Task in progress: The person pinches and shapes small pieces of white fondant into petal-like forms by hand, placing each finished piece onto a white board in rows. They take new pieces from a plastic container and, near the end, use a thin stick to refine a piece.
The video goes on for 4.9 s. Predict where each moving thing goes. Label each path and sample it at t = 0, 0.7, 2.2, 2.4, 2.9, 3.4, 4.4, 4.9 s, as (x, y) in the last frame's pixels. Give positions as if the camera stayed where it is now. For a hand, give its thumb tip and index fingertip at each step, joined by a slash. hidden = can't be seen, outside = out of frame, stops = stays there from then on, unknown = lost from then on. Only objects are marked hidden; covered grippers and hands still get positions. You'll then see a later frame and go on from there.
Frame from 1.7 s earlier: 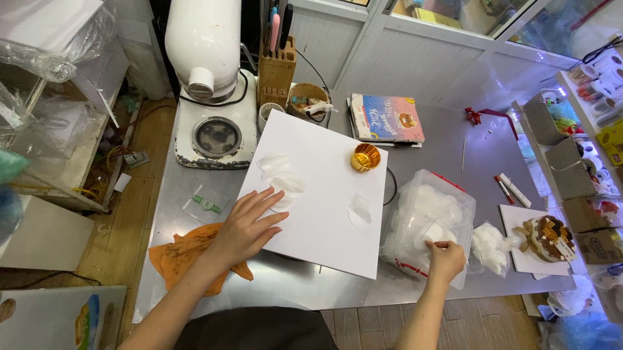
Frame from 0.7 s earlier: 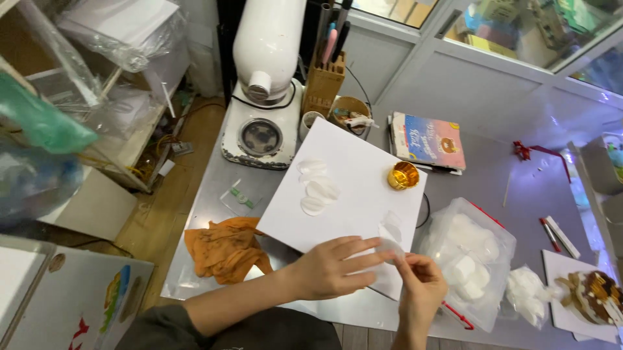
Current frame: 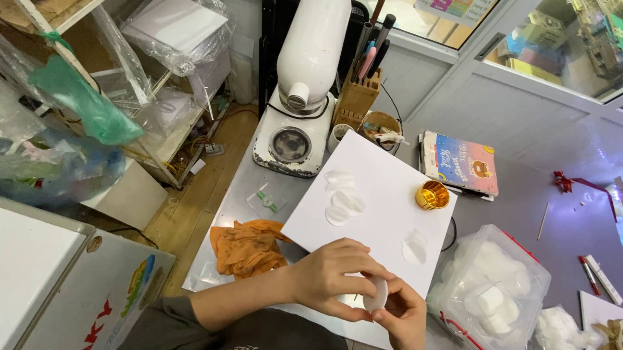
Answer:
white fondant petal: (375, 294) (358, 282) (366, 265) (366, 260) (363, 265) (363, 266) (347, 263) (353, 268)
left hand: (367, 316)/(362, 296) (361, 294)/(362, 276) (357, 274)/(363, 255) (360, 268)/(362, 254) (359, 265)/(360, 256) (357, 266)/(358, 261) (343, 262)/(343, 260) (340, 260)/(349, 261)
right hand: (375, 312)/(376, 294) (377, 296)/(370, 285) (367, 278)/(375, 269) (366, 271)/(376, 261) (372, 273)/(375, 264) (367, 273)/(368, 270) (347, 267)/(352, 265) (353, 268)/(356, 265)

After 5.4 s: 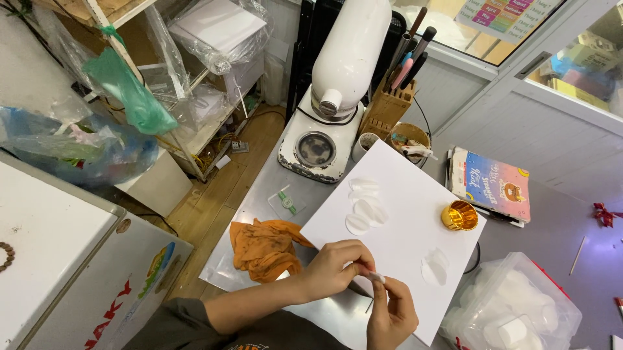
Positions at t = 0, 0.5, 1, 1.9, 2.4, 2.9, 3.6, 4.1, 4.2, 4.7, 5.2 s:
white fondant petal: (375, 277) (379, 278) (377, 283) (374, 282) (370, 278) (368, 277) (375, 273) (369, 269) (362, 268) (362, 220) (359, 229)
left hand: (361, 267)/(369, 265) (362, 266)/(364, 263) (361, 271)/(361, 268) (363, 274)/(359, 267) (361, 270)/(355, 262) (360, 273)/(354, 263) (365, 268)/(358, 256) (360, 268)/(366, 263) (359, 261)/(365, 256) (357, 241)/(361, 235) (349, 246)/(350, 243)
right hand: (378, 281)/(381, 278) (384, 283)/(388, 280) (381, 285)/(386, 282) (374, 280)/(378, 277) (370, 276)/(375, 274) (369, 278)/(373, 274) (378, 277)/(380, 274) (368, 268)/(376, 266) (366, 269)/(372, 267) (491, 330)/(494, 333) (504, 341)/(513, 345)

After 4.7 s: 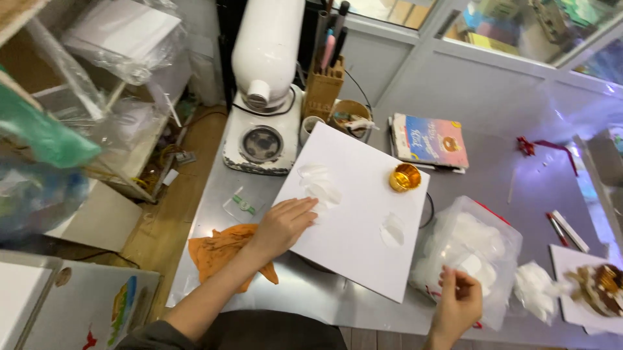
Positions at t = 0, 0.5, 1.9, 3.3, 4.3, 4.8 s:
white fondant petal: hidden (472, 267) (343, 266) (337, 270) (342, 268) (335, 275)
left hand: (310, 224)/(312, 217) (302, 231)/(302, 227) (335, 289)/(327, 275) (331, 261)/(331, 252) (333, 269)/(330, 264) (329, 273)/(330, 269)
right hand: (446, 270)/(450, 271) (463, 274)/(471, 275) (360, 269)/(361, 252) (345, 269)/(343, 268) (342, 271)/(343, 266) (334, 275)/(337, 269)

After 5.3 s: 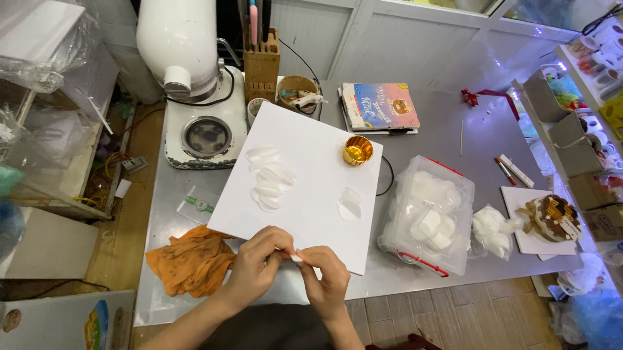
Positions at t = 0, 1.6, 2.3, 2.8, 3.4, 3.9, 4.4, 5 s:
white fondant petal: (295, 258) (310, 251) (300, 247) (292, 238) (293, 241) (273, 238) (268, 211) (274, 210)
left hand: (285, 253)/(288, 251) (283, 250)/(285, 250) (272, 251)/(275, 244) (274, 242)/(271, 231) (266, 251)/(267, 242) (272, 250)/(265, 230) (271, 226)/(271, 222) (321, 251)/(319, 248)

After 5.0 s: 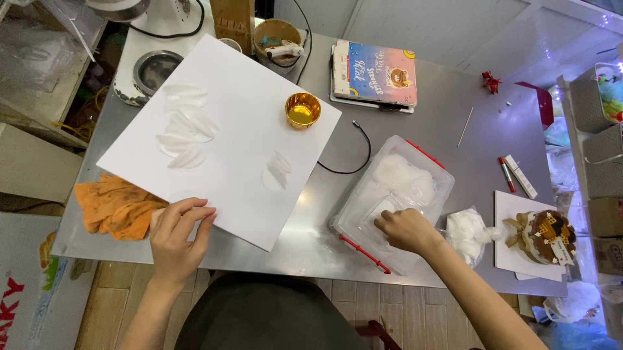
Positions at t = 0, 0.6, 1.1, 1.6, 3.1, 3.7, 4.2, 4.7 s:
white square board: (222, 141) (233, 149) stops
stack of white fondant discs: (385, 214) (388, 231) (387, 226) (385, 231) (184, 137) (176, 164) stops
left hand: (213, 215)/(210, 211) (342, 294)/(346, 291) (350, 285)/(349, 282) (340, 288)/(338, 285) (164, 149)/(150, 86) (139, 148)/(130, 100) (142, 269)/(148, 269) (217, 257)/(223, 246)
right hand: (392, 238)/(384, 225) (402, 245)/(386, 228) (403, 248)/(385, 234) (404, 245)/(382, 232) (189, 139)/(213, 110) (248, 179)/(261, 165) (295, 234)/(299, 231) (289, 235)/(293, 224)

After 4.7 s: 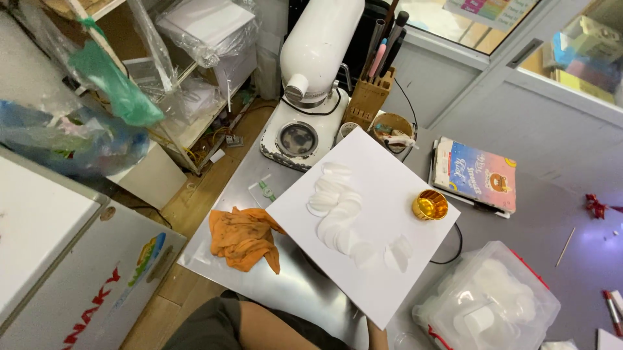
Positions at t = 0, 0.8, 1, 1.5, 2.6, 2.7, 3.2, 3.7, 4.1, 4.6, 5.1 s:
thin white brush stick: hidden (414, 309) (418, 303) (431, 308) (468, 333) (461, 332) (447, 326) (445, 324) stops
round white fondant disc: (364, 255) (373, 286) (372, 283) (395, 285) (440, 311) (433, 308) (415, 300) (415, 298) (410, 295) (415, 305) (413, 303)
flat white fondant piece: hidden hidden hidden hidden (398, 299) (398, 293) (402, 291) (410, 294) (408, 291) (414, 302) (411, 300)
left hand: outside/(394, 346) (370, 282)/(365, 276) (382, 286)/(381, 273) (394, 296)/(402, 274) (401, 301)/(401, 286) (400, 293)/(397, 282) (405, 288)/(402, 279) (410, 290)/(411, 276) (408, 289)/(417, 275) (414, 301)/(427, 292) (411, 298)/(417, 291)
right hand: (372, 323)/(377, 311) (388, 292)/(398, 273) (389, 285)/(393, 270) (405, 290)/(407, 281) (446, 315)/(448, 312) (439, 312)/(440, 307) (421, 304)/(422, 299) (426, 300)/(424, 297) (422, 303)/(417, 291) stops

